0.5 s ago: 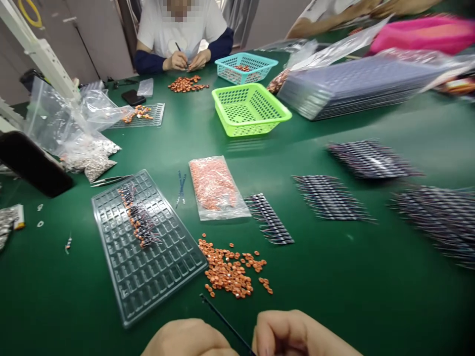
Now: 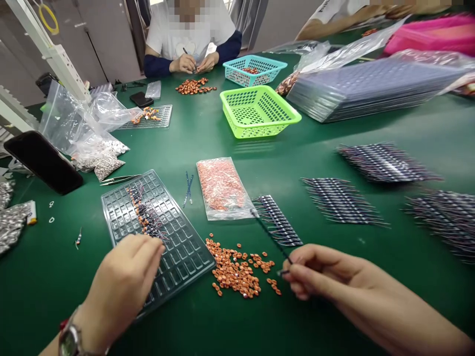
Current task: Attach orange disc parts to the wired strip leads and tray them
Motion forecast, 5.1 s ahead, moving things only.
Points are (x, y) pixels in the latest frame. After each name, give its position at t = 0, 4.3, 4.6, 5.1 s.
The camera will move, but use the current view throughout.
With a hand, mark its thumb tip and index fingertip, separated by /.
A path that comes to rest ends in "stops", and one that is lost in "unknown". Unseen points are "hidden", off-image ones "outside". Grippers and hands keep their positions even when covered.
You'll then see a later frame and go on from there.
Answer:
thin dark circuit-board edge strip: (272, 238) (268, 244) (230, 304) (210, 305)
right hand: (292, 269)/(290, 276) (289, 263)/(293, 276) (251, 317)/(252, 327) (212, 315)/(222, 319)

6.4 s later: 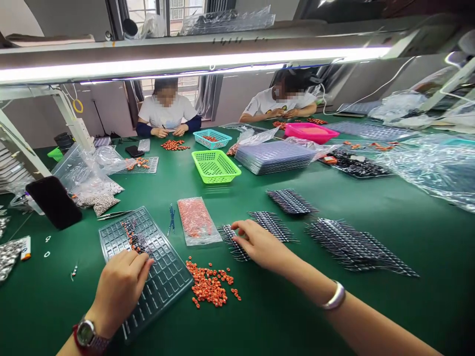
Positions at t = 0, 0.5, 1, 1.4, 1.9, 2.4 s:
narrow dark circuit strip with wire leads: (235, 243) (239, 248) (244, 259) (255, 267) (273, 275) (287, 302)
left hand: (149, 260)/(149, 261) (149, 259)/(150, 261) (151, 260)/(150, 261) (153, 262)/(151, 261) (166, 274)/(169, 271) (289, 310)/(271, 301)
right hand: (237, 238)/(227, 231) (249, 246)/(236, 245) (250, 262)/(232, 249) (253, 267)/(254, 263) (262, 271)/(264, 266) (269, 282)/(274, 281)

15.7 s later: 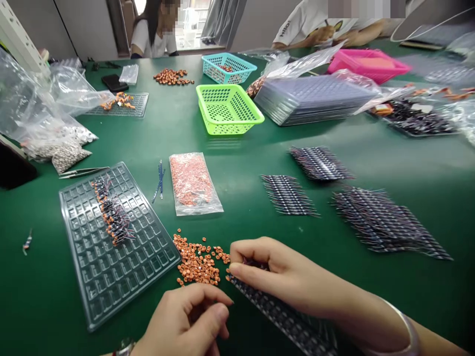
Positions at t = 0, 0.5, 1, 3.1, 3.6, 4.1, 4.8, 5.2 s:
narrow dark circuit strip with wire leads: (284, 317) (273, 331) (272, 330) (250, 306) (242, 311) (232, 316) (251, 334) (248, 329)
left hand: (235, 306)/(231, 310) (232, 301)/(214, 317) (231, 302)/(214, 318) (227, 323)/(223, 317) unknown
right hand: (224, 266)/(254, 280) (223, 291)/(245, 298) (225, 290)/(242, 295) unknown

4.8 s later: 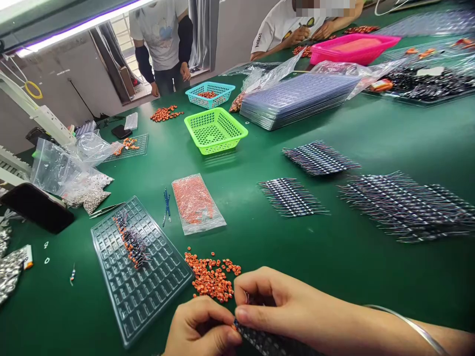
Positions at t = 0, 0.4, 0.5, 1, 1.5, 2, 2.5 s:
narrow dark circuit strip with wire leads: (261, 340) (258, 335) (256, 333) (253, 331) (253, 330) (255, 332) (258, 332)
left hand: (236, 334)/(235, 333) (229, 323)/(229, 324) (227, 320)/(226, 322) (225, 318)/(225, 323) (223, 316)/(221, 318) stops
right hand: (228, 319)/(255, 323) (226, 312)/(249, 314) (229, 319)/(245, 312) (234, 318)/(242, 308) stops

